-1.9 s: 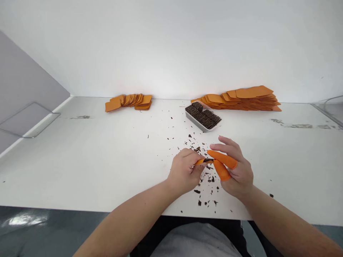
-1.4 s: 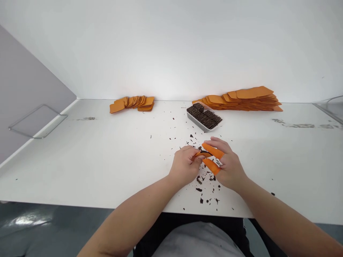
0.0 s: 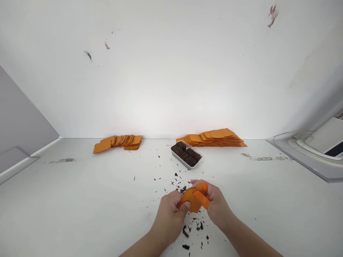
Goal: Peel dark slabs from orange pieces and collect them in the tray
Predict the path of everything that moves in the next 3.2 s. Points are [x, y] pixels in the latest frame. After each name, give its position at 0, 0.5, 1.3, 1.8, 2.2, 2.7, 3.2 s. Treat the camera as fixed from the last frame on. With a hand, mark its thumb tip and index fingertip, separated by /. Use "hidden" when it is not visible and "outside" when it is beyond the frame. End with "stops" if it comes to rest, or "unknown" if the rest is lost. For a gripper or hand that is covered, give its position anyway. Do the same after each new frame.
orange square sleeve: [191, 199] [192, 202] [190, 198] [183, 187] [183, 146] [191, 141] [196, 138]
left hand: [185, 203]/[180, 210] [187, 206]/[181, 212] [186, 201]/[180, 209] [180, 189]/[182, 195] [181, 147]/[178, 144] unknown
right hand: [193, 191]/[192, 193] [195, 194]/[196, 199] [192, 193]/[190, 193] [193, 190]/[188, 186] [216, 176]/[212, 172] [223, 182]/[216, 173] [225, 183]/[219, 173]

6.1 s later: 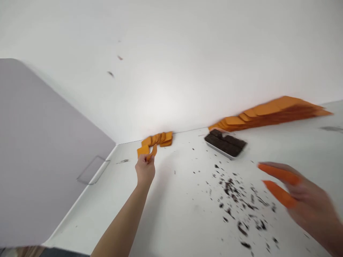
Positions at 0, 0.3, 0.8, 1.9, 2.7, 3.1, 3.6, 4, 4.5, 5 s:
orange square sleeve: [152, 153] [226, 183] [245, 178] [235, 198] [235, 202] [239, 206] [249, 211] stops
left hand: [152, 157]/[153, 159] [225, 187]/[215, 179] [245, 186]/[232, 179] [242, 193]/[240, 199] [241, 197]/[239, 205] [246, 200]/[245, 207] [254, 211]/[249, 219] [254, 210]/[243, 216] [253, 212]/[247, 215] [254, 211]/[247, 216]
right hand: [261, 180]/[258, 169] [249, 193]/[241, 176] [249, 192]/[251, 199] [244, 208]/[242, 206] [254, 190]/[249, 179] [261, 171]/[260, 161] [244, 142]/[245, 136] [225, 132]/[223, 131] stops

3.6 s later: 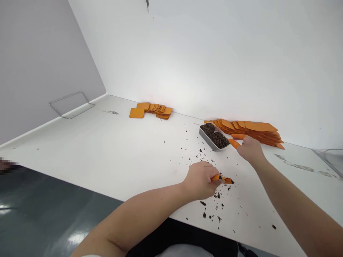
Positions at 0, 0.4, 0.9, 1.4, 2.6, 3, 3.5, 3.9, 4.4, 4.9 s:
right hand: [230, 140]/[232, 137] [217, 129]/[215, 128] [215, 130]/[216, 129] [214, 130]/[216, 129] [215, 130]/[217, 131] [212, 131]/[215, 130] [212, 129]/[212, 127] [211, 130]/[212, 127] [217, 128]/[220, 127] [216, 128]/[219, 128]

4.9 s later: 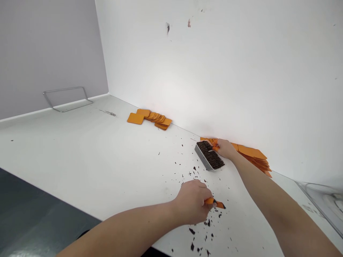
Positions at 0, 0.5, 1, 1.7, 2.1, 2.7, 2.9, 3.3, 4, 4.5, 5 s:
orange square sleeve: [215, 202] [215, 203] [211, 196] [207, 188] [208, 191] [208, 193] [207, 192] [206, 193] [207, 194] [206, 194] [205, 189]
thin dark brown slab: [211, 146] [212, 146] [222, 146] [230, 195] [224, 202] [223, 200] [222, 199] [222, 196] [218, 196] [218, 194] [212, 189]
left hand: [209, 205]/[206, 206] [208, 206]/[206, 208] [208, 198]/[203, 201] [206, 189]/[207, 192] [200, 192]/[206, 191] [199, 194]/[206, 193] [199, 194]/[206, 192] [200, 194]/[207, 193] [203, 194]/[206, 195] [204, 194]/[206, 194] [206, 190]/[200, 196]
right hand: [211, 147]/[214, 146] [219, 146]/[218, 146] [232, 149]/[227, 146] [242, 195]/[241, 200] [236, 201]/[233, 204] [233, 200]/[233, 204] [233, 199]/[233, 202] [234, 198]/[235, 202] [230, 196]/[230, 199] [230, 194]/[229, 197] [223, 189]/[223, 192]

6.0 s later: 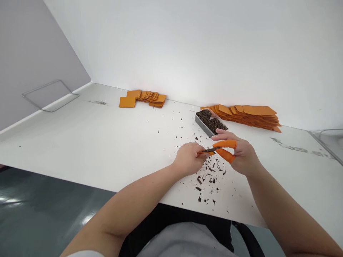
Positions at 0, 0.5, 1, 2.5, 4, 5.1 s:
orange square sleeve: [205, 152] [205, 152] [204, 150] [212, 157] [211, 152] [210, 158]
right hand: [219, 148]/[214, 147] [217, 149]/[213, 150] [209, 153]/[207, 142] [220, 152]/[217, 155] [213, 150]/[213, 148] [212, 158]/[211, 157]

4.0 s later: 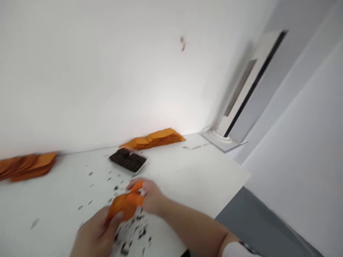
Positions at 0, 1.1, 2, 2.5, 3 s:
orange square sleeve: [123, 206] [124, 215] [129, 141] [142, 141] [142, 141]
right hand: [123, 202]/[128, 196] [126, 212]/[122, 214] [143, 179]/[142, 176] stops

